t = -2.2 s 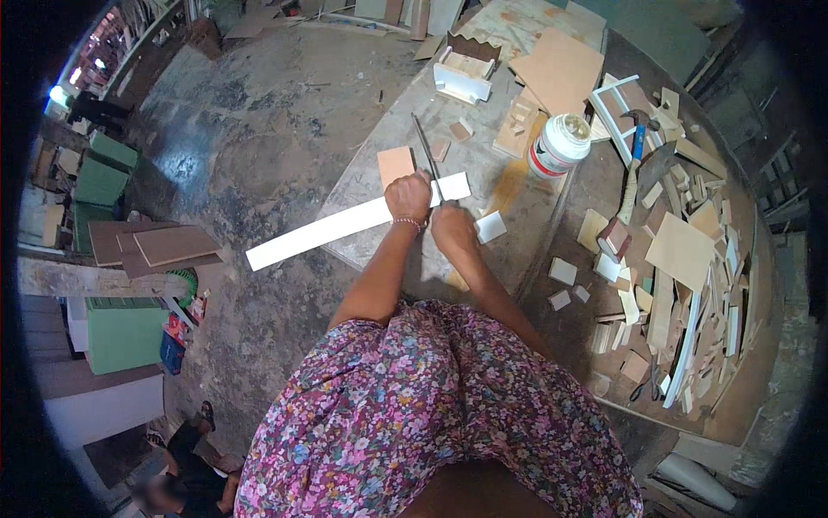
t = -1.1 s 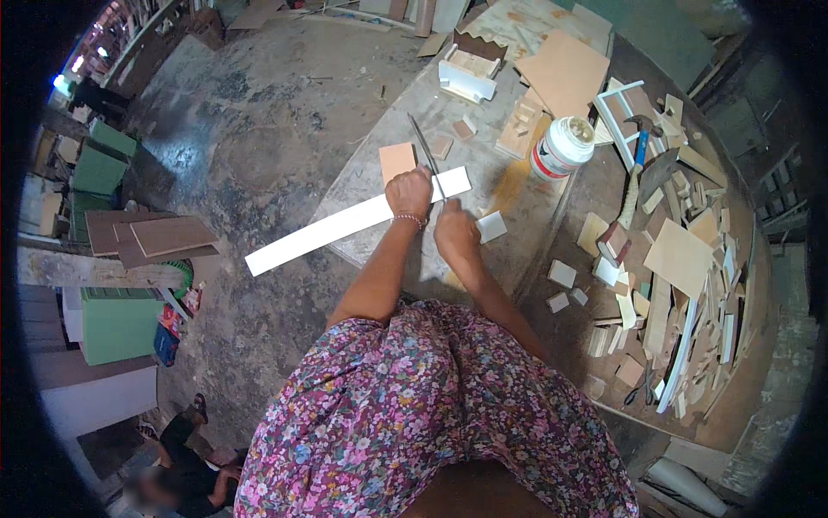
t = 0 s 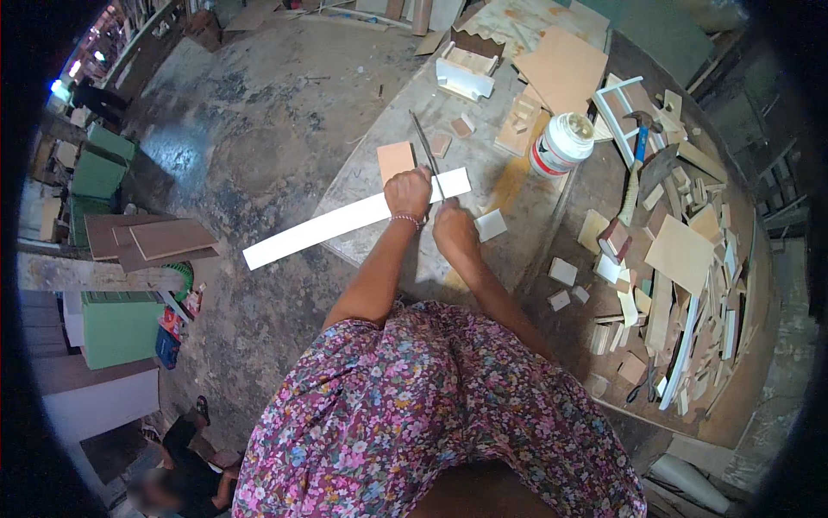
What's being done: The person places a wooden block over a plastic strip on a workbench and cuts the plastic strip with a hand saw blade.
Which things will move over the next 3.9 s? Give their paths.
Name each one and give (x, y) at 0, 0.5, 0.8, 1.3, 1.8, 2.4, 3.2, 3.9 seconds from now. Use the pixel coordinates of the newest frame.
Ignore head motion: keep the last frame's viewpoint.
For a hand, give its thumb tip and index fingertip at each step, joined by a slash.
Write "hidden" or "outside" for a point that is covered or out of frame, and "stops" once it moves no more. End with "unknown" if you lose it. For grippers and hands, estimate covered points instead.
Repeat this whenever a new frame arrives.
right hand: (445, 210)/(451, 210) (443, 193)/(449, 198) (444, 196)/(449, 198) (445, 199)/(451, 202) (445, 199)/(451, 202) (448, 212)/(452, 213) (445, 195)/(452, 198) (444, 212)/(450, 215)

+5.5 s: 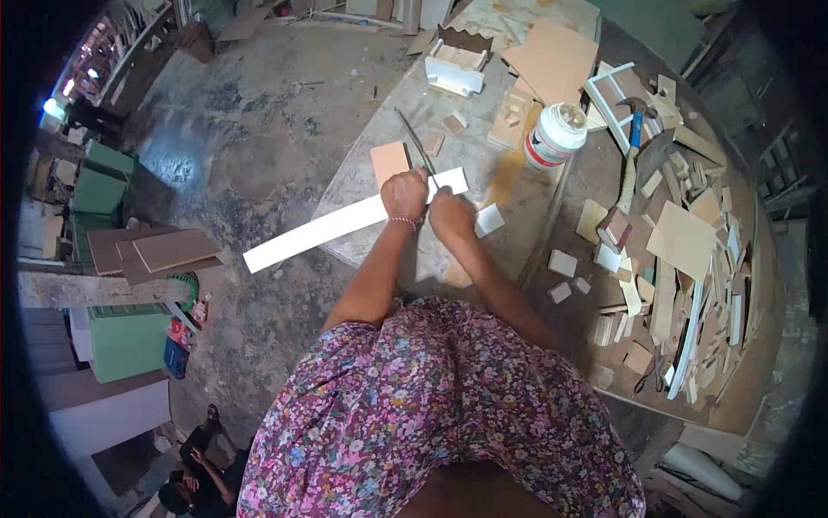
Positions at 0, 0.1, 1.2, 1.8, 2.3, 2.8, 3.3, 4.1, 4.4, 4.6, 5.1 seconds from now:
hand saw blade: (419, 148) (423, 142) (424, 154) (426, 161) (424, 159) (424, 160) (427, 158) (430, 160) stops
left hand: (420, 167)/(414, 185) (423, 166)/(417, 185) (419, 167)/(414, 186) (418, 168)/(413, 185) (418, 168)/(413, 185) (418, 168)/(412, 186) (420, 166)/(413, 182) (421, 193)/(416, 185) (427, 191)/(421, 188) (433, 187)/(422, 188) (429, 202)/(419, 191)
right hand: (440, 197)/(445, 199) (440, 191)/(446, 194) (441, 204)/(447, 208) (443, 212)/(449, 216) (439, 209)/(447, 212) (441, 213)/(449, 216) (444, 218)/(454, 218) (446, 223)/(455, 227) stops

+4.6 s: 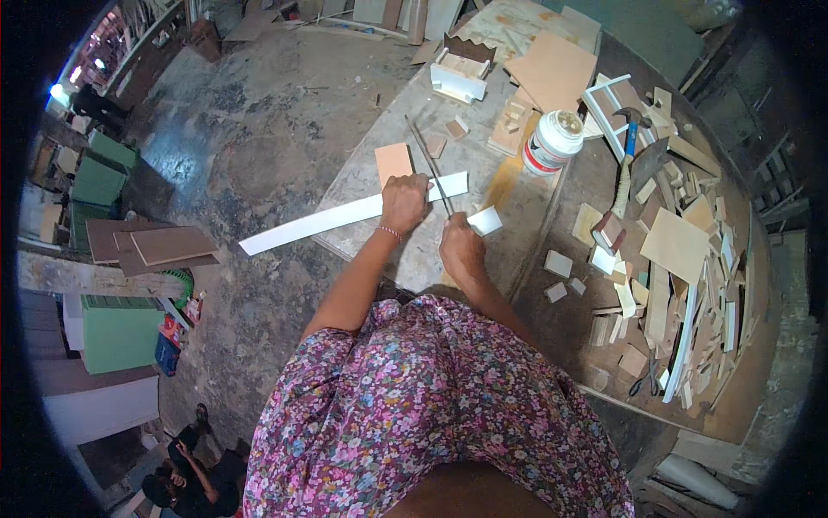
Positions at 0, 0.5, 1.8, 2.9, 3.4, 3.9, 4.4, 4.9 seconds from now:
long white plastic strip: (356, 211) (357, 212) (355, 210) (355, 230) (380, 222) (415, 241) (426, 246) (423, 258)
hand saw blade: (431, 166) (430, 167) (432, 169) (438, 174) (470, 173) (506, 222) (520, 263) (522, 265)
left hand: (432, 188)/(422, 189) (428, 203)/(419, 192) (428, 194)/(423, 191) (441, 217)/(435, 210) (466, 221)/(459, 212) (488, 263)/(487, 253) (494, 290)/(493, 280) (499, 295)/(490, 288)
right hand: (447, 225)/(455, 225) (448, 228)/(454, 230) (449, 216)/(453, 221) (455, 227)/(462, 231) (475, 231)/(484, 235) (490, 277)/(494, 284) (489, 310)/(494, 312) (489, 313)/(493, 316)

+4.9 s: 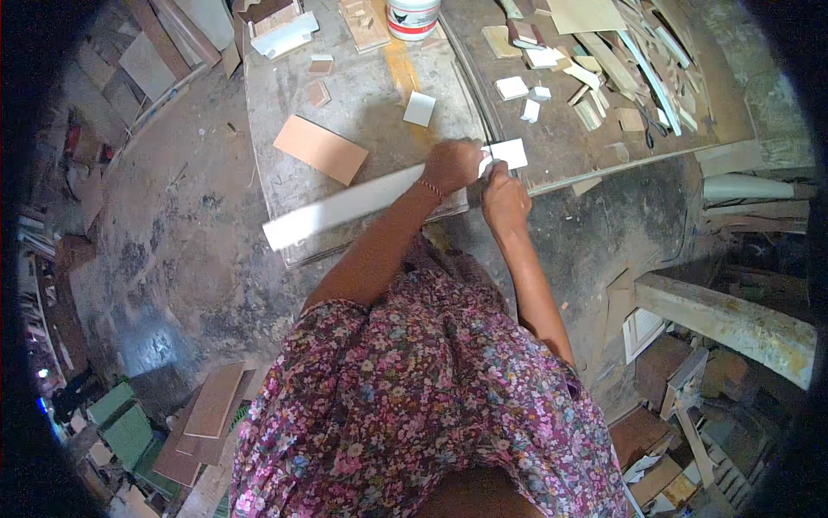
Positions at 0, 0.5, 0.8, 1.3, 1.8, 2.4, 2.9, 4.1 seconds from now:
hand saw blade: (481, 114) (483, 117) (481, 117) (487, 125) (488, 140) (486, 130) (488, 121) (487, 139)
right hand: (494, 175)/(498, 175) (498, 173)/(502, 173) (498, 177)/(503, 174) (508, 189)/(511, 191) (510, 203)/(511, 208) (504, 191)/(508, 195) (503, 187)/(506, 190) (502, 198)/(505, 199)

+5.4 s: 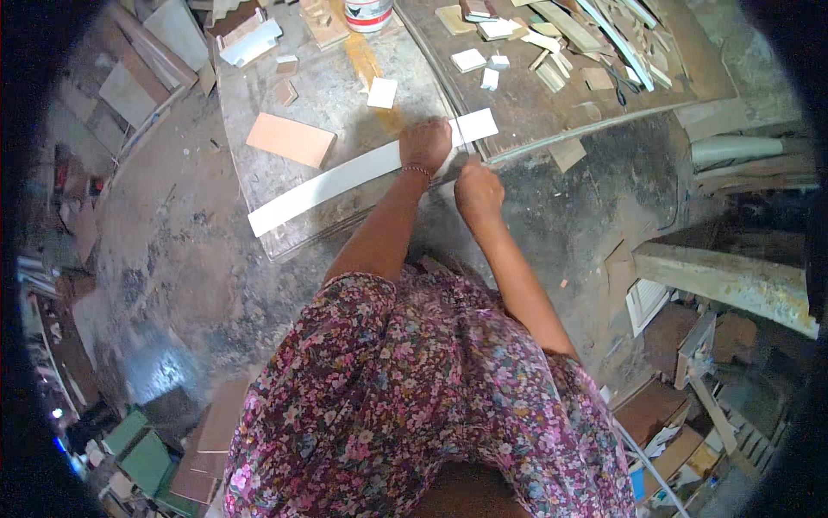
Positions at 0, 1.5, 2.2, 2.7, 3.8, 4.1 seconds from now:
right hand: (470, 172)/(473, 171) (469, 169)/(472, 170) (465, 154)/(468, 156) (468, 169)/(472, 166) (466, 155)/(469, 157) (468, 159)/(471, 162)

